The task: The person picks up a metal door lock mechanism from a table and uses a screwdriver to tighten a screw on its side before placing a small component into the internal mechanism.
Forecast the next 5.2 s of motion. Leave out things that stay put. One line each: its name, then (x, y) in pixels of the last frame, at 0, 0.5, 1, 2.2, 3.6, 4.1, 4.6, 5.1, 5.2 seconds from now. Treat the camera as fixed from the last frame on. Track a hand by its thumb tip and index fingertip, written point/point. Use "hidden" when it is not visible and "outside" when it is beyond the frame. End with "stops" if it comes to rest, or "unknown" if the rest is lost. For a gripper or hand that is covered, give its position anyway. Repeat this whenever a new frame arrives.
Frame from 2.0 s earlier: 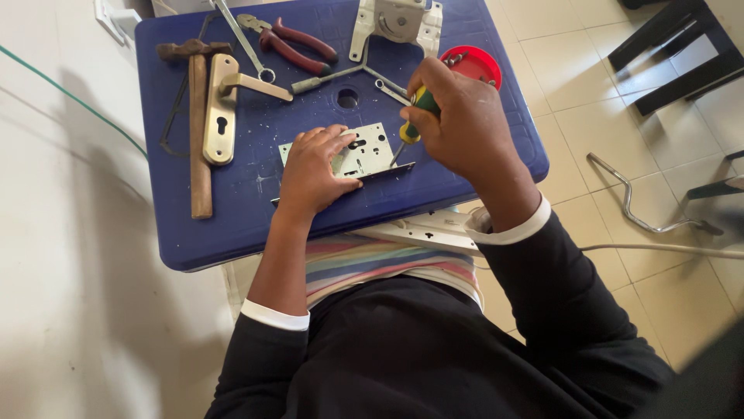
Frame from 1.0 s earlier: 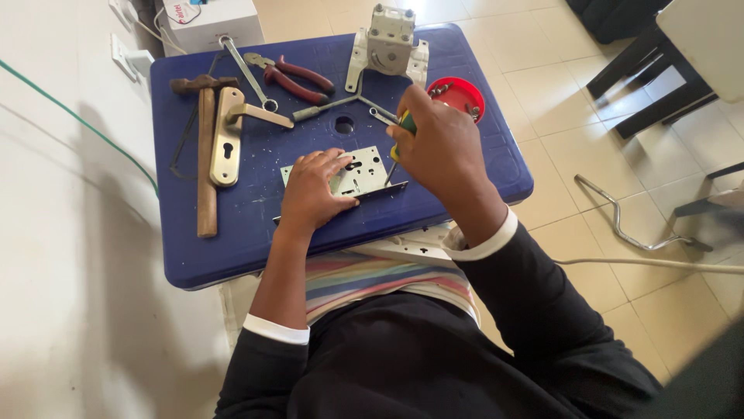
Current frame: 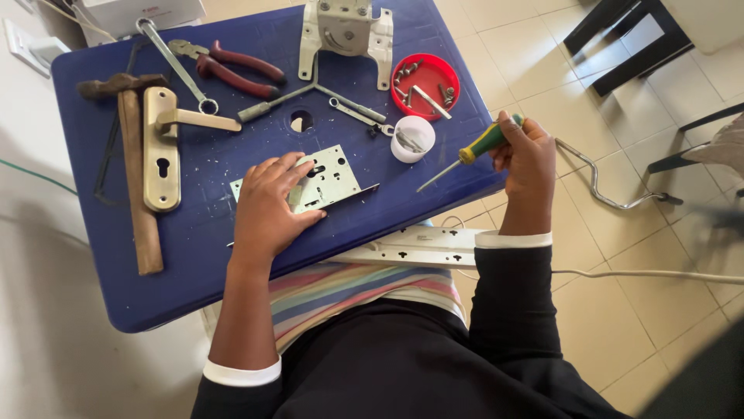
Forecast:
green and yellow screwdriver: (472, 151) (465, 144) (451, 146) (449, 146) (482, 121) stops
right hand: (506, 112)/(499, 128) (488, 113)/(496, 118) (472, 120)/(485, 123) (471, 123)/(486, 118) (422, 141)/(414, 140) (414, 166)/(424, 144) (410, 163)/(417, 135) (418, 140)/(413, 139) (418, 138)/(416, 137)

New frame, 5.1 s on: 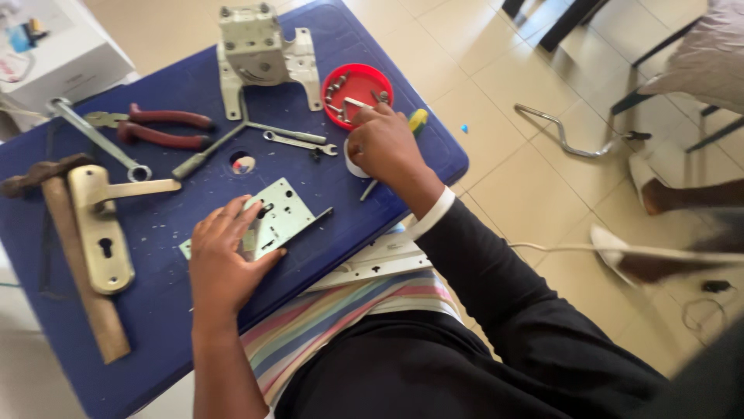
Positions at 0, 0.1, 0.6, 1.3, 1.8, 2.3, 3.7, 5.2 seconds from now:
metal door lock mechanism: (255, 229) (254, 231) (251, 232) (252, 233) (249, 235) (246, 236) stops
small metal screw: hidden hidden hidden (349, 167) (285, 216) (287, 216) (289, 213) (284, 215)
left hand: (282, 255)/(260, 204) (284, 257)/(260, 205) (280, 256)/(255, 207) (278, 259)/(254, 210) (276, 261)/(254, 213) (275, 260)/(252, 210) stops
right hand: (356, 155)/(352, 155) (357, 153)/(354, 152) (361, 152)/(356, 152) (352, 163)/(349, 157) (289, 215)/(291, 208) (291, 213)/(290, 209) (292, 212)/(288, 207) (285, 214)/(285, 209)

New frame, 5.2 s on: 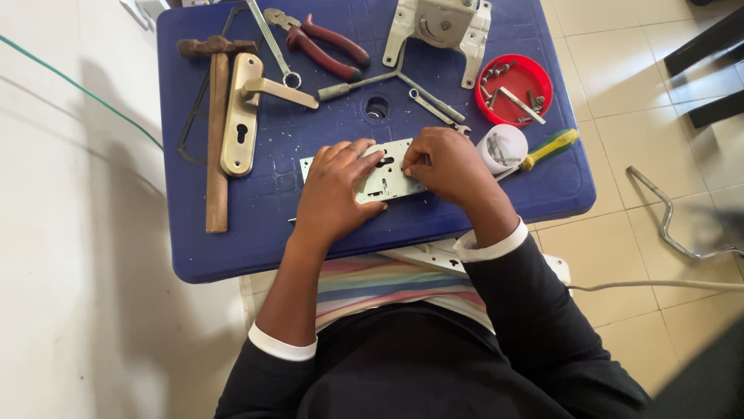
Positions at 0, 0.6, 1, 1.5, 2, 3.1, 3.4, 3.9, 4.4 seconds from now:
left hand: (381, 210)/(382, 155) (382, 209)/(381, 155) (381, 209)/(382, 155) (382, 209)/(384, 155) (383, 210)/(383, 156) (382, 210)/(383, 156) (383, 210)/(383, 156) (383, 209)/(383, 155) (385, 213)/(350, 112)

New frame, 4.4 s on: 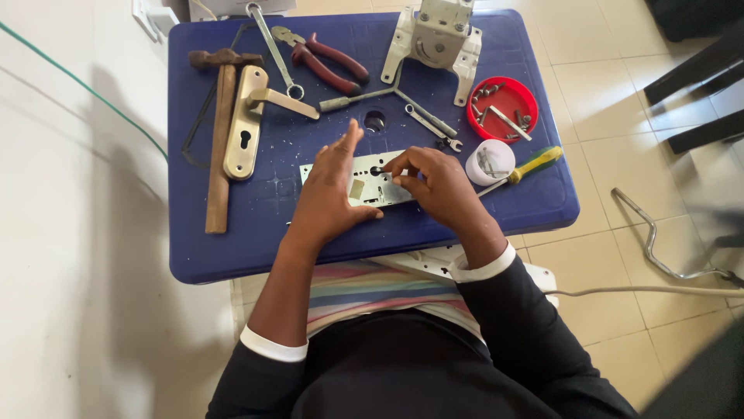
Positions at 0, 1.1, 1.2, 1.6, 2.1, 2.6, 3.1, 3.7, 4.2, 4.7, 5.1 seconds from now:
metal door lock mechanism: (364, 184) (360, 183) (361, 182) (366, 181) (380, 181) stops
small metal screw: (392, 177) (379, 181) (378, 180) (384, 179) (415, 170) (401, 177) (401, 180) (400, 182) (439, 160) (438, 160) (417, 170)
left hand: (380, 218)/(350, 121) (320, 142)/(318, 112) (320, 143)/(318, 113) (331, 140)/(329, 113) (346, 139)/(346, 112) (341, 141)/(338, 114) (340, 142)/(337, 113) (343, 142)/(339, 113) (346, 140)/(342, 112) (345, 139)/(342, 112) (351, 141)/(347, 114)
right hand: (395, 180)/(392, 172) (379, 183)/(380, 174) (379, 182)/(381, 174) (384, 182)/(386, 173) (417, 172)/(419, 168) (403, 180)/(403, 171) (401, 182)/(404, 173) (399, 182)/(404, 177) (445, 157)/(445, 155) (445, 158)/(446, 156) (421, 174)/(414, 169)

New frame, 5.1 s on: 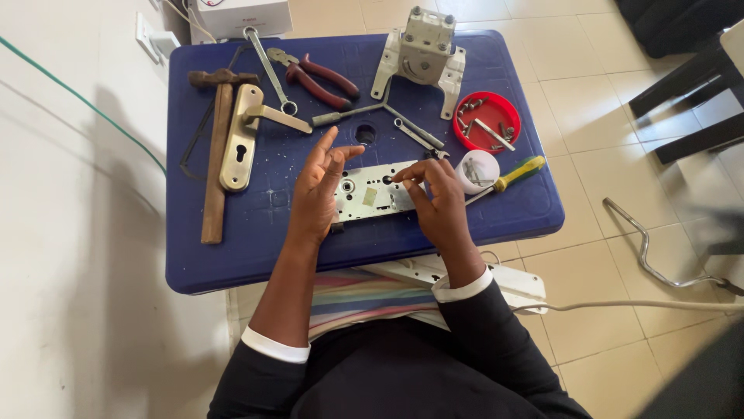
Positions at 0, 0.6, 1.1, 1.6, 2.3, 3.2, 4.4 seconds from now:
small metal screw: (403, 180) (387, 193) (389, 194) (412, 179) (409, 189) stops
left hand: (339, 154)/(337, 130) (338, 156)/(336, 131) (341, 155)/(337, 130) (345, 159)/(338, 131) (353, 162)/(339, 130) (356, 165)/(340, 131) (358, 166)/(341, 131)
right hand: (407, 184)/(401, 180) (386, 194)/(387, 188) (387, 194)/(388, 188) (414, 180)/(417, 178) (412, 192)/(414, 186) stops

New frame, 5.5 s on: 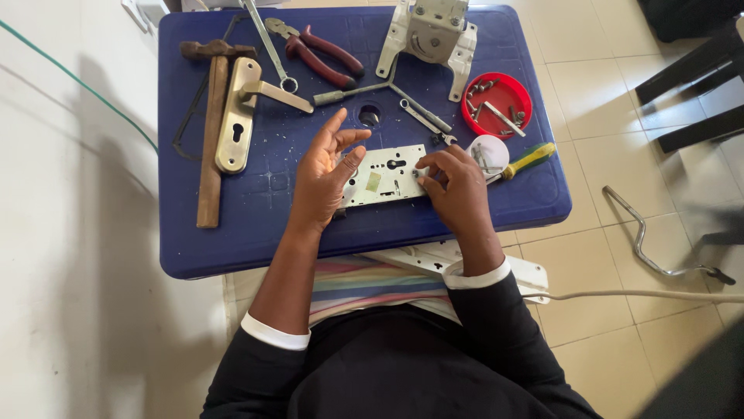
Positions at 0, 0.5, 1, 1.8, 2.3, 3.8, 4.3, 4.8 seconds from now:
small metal screw: (416, 173) (416, 176) (412, 178) (415, 175) (417, 172) (437, 177) (440, 179) (417, 174)
left hand: (363, 151)/(345, 111) (364, 152)/(345, 112) (365, 151)/(346, 110) (365, 151)/(347, 112) (365, 150)/(347, 111) (395, 171)/(416, 136) (377, 176)/(371, 131) (387, 200)/(362, 143)
right hand: (420, 181)/(421, 168) (418, 179)/(420, 172) (411, 180)/(425, 173) (416, 177)/(420, 172) (421, 174)/(421, 169) (438, 180)/(440, 176) (441, 180)/(443, 178) (420, 176)/(422, 172)

